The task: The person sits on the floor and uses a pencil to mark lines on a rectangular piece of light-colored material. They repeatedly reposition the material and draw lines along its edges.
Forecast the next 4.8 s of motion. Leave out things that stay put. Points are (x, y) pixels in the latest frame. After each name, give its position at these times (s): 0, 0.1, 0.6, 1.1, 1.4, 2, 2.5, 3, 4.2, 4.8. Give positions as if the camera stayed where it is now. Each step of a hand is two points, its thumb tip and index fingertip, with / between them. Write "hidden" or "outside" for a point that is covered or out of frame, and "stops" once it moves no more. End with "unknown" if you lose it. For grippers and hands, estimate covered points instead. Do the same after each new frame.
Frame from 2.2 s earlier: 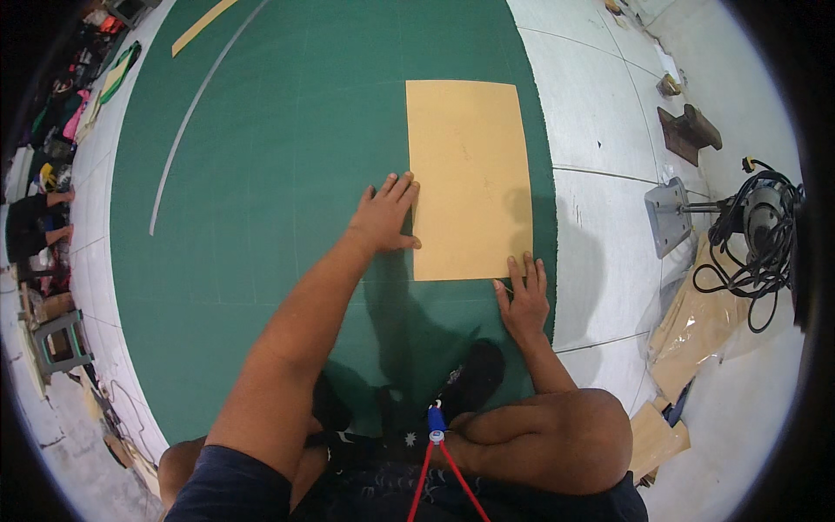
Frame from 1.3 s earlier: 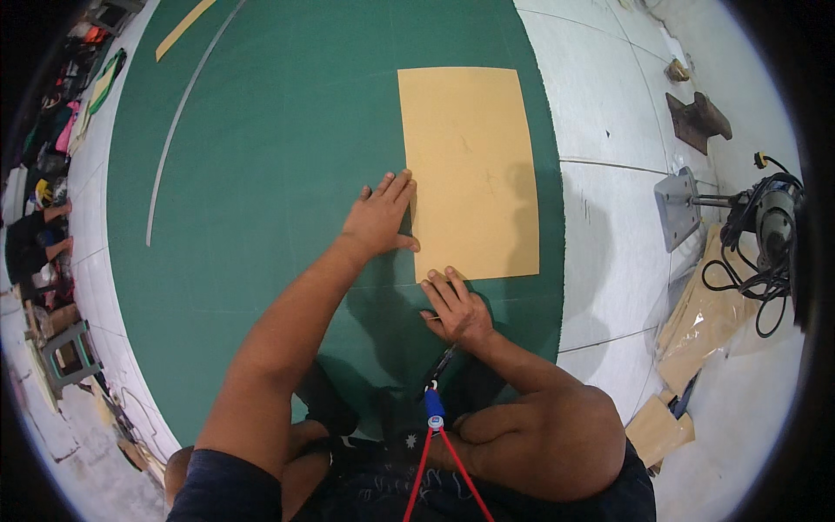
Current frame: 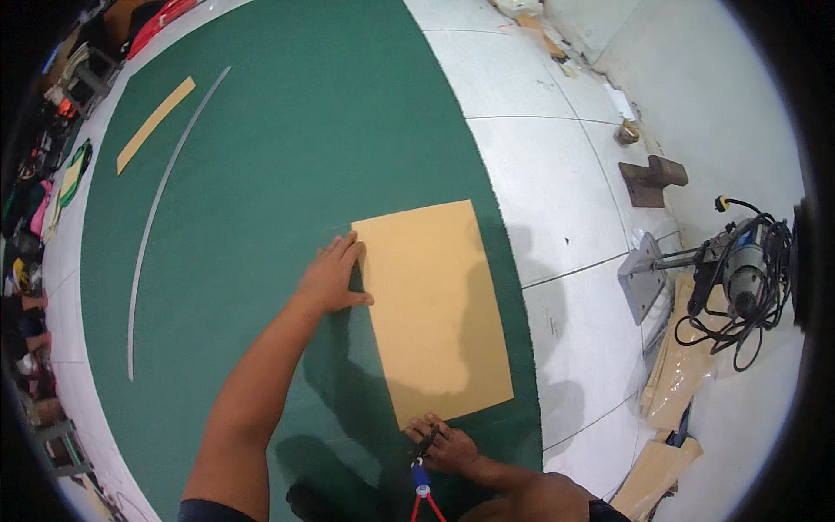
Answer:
thin marking pencil: hidden hidden hidden hidden hidden (420, 450) (469, 410) (496, 209) hidden hidden
left hand: (366, 301)/(358, 243) (366, 302)/(359, 242) (365, 304)/(356, 242) (369, 300)/(363, 237) (364, 293)/(360, 230) (372, 290)/(380, 234) (399, 312)/(404, 238) (393, 321)/(423, 251) (438, 311)/(435, 245) (433, 309)/(436, 241)
right hand: (418, 453)/(409, 431) (413, 454)/(409, 431) (414, 452)/(408, 430) (420, 453)/(410, 428) (417, 448)/(410, 427) (416, 446)/(407, 427) (456, 410)/(459, 396) (485, 202)/(482, 195) (480, 244)/(477, 236) (491, 313)/(489, 300)

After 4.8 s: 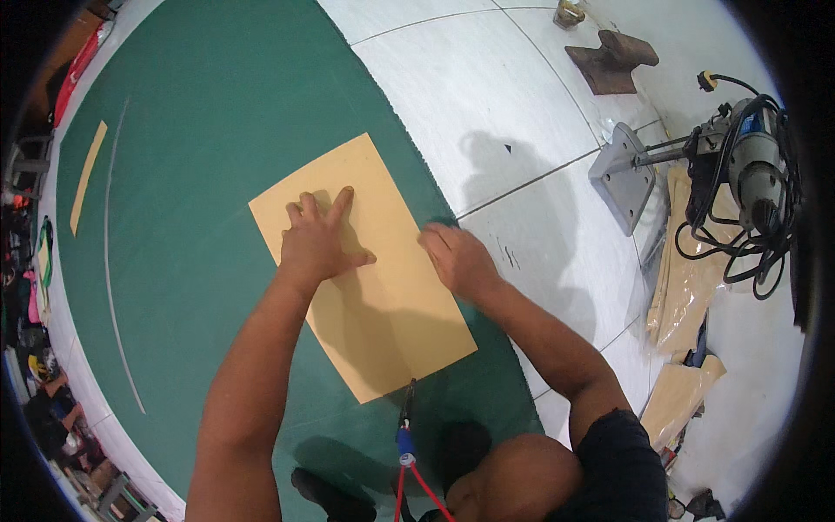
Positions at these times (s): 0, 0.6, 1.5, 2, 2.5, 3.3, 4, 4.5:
thin marking pencil: hidden hidden (428, 307) (462, 274) (451, 270) (489, 345) (384, 390) (425, 371)
left hand: (364, 265)/(347, 190) (357, 257)/(342, 184) (414, 325)/(414, 289) (423, 346)/(438, 288) (417, 352)/(441, 286) (421, 350)/(442, 283) (404, 347)/(443, 282) unknown
right hand: (430, 255)/(423, 240) (462, 335)/(455, 321) (432, 336)/(426, 319) (456, 282)/(450, 266) (451, 272)/(448, 260) (485, 347)/(482, 340) (377, 399)/(373, 391) (369, 401)/(367, 392)

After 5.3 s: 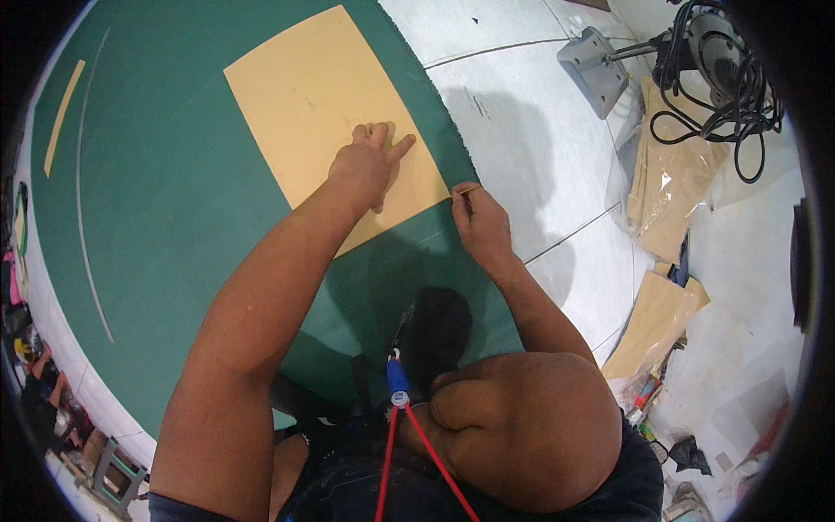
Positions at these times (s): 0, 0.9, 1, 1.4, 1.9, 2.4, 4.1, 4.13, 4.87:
large tan rectangular pattern sheet: (338, 129) (334, 129) (328, 128) (209, 210) (201, 249) outside outside outside hidden
thin marking pencil: (463, 192) (365, 243) (403, 244) (457, 188) (540, 257) hidden hidden hidden hidden
left hand: (370, 207)/(409, 139) (376, 205)/(404, 141) (373, 205)/(384, 149) (204, 232)/(160, 231) (171, 288)/(165, 284) outside outside outside unknown
right hand: (457, 197)/(459, 190) (359, 264)/(352, 255) (401, 237)/(394, 230) (455, 191)/(442, 186) (555, 264)/(548, 250) (664, 349)/(653, 347) outside outside outside

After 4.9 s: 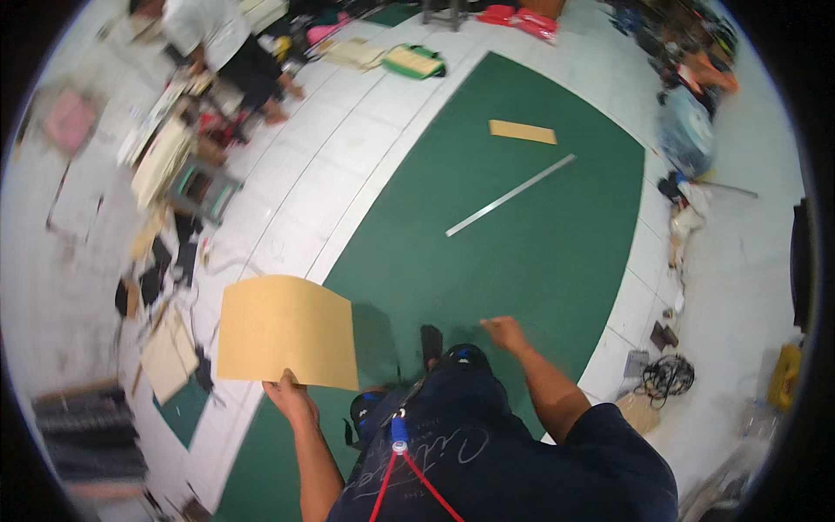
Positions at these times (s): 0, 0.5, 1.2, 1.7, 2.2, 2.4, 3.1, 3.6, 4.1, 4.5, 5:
large tan rectangular pattern sheet: (287, 333) (376, 249) (384, 345) (313, 369) (303, 310) (323, 294) (364, 285) (364, 284) (366, 285) stops
left hand: (287, 372)/(272, 364) (336, 250)/(336, 240) (236, 244)/(236, 241) (306, 190)/(309, 187) (287, 186)/(289, 183) (298, 185)/(301, 183) (323, 245)/(336, 240) (299, 245)/(305, 246) (304, 242)/(309, 244) (297, 217)/(302, 216) (295, 218)/(301, 213)
right hand: (478, 325)/(493, 332) (417, 290)/(405, 295) (372, 381)/(382, 384) (290, 382)/(294, 387) (273, 331)/(277, 335) (292, 320)/(296, 324) (343, 316)/(341, 320) (339, 318)/(335, 328) (351, 326)/(348, 332) (343, 332)/(340, 338) (343, 333)/(339, 338)

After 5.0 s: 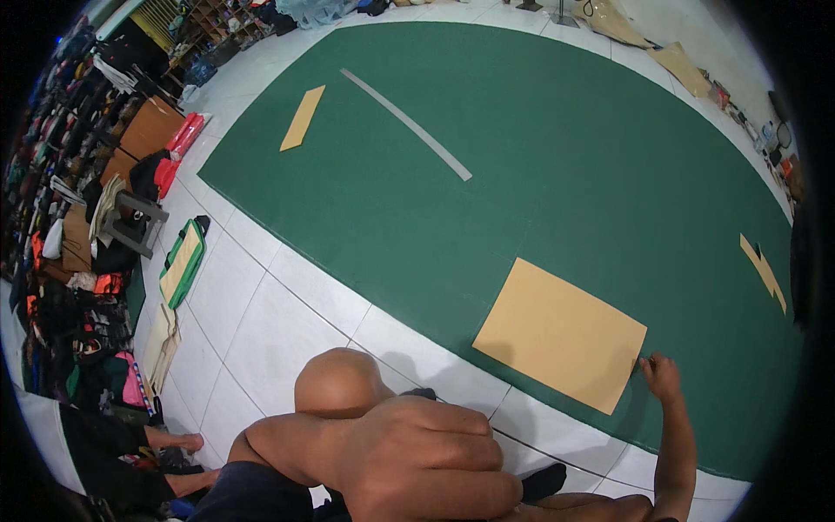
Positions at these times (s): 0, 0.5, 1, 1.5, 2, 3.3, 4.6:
left hand: outside/(511, 505) (506, 516)/(483, 493) (467, 521)/(461, 497) (506, 477)/(526, 449) (483, 495)/(513, 447) (472, 343)/(492, 311) (463, 345)/(488, 309)
right hand: (645, 363)/(653, 368) (645, 366)/(653, 369) (640, 367)/(648, 369) (629, 359)/(637, 362) (622, 367)/(629, 364) (593, 430)/(606, 410) (594, 433)/(604, 414)

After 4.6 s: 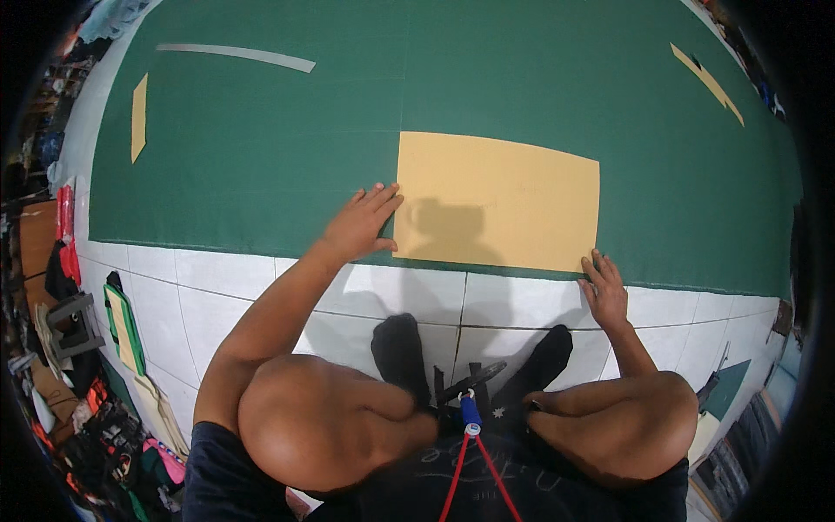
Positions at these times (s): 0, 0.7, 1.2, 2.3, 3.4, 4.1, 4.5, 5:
left hand: (392, 247)/(399, 197) (394, 247)/(401, 196) (393, 243)/(401, 195) (387, 245)/(395, 196) (393, 246)/(401, 198) (391, 244)/(401, 197) (387, 245)/(418, 196) (422, 243)/(429, 196)
right hand: (583, 284)/(586, 260) (583, 282)/(588, 260) (582, 284)/(587, 258) (594, 287)/(591, 265) (597, 288)/(592, 267) (596, 287)/(593, 264) (597, 281)/(596, 263) (576, 141)/(568, 146)

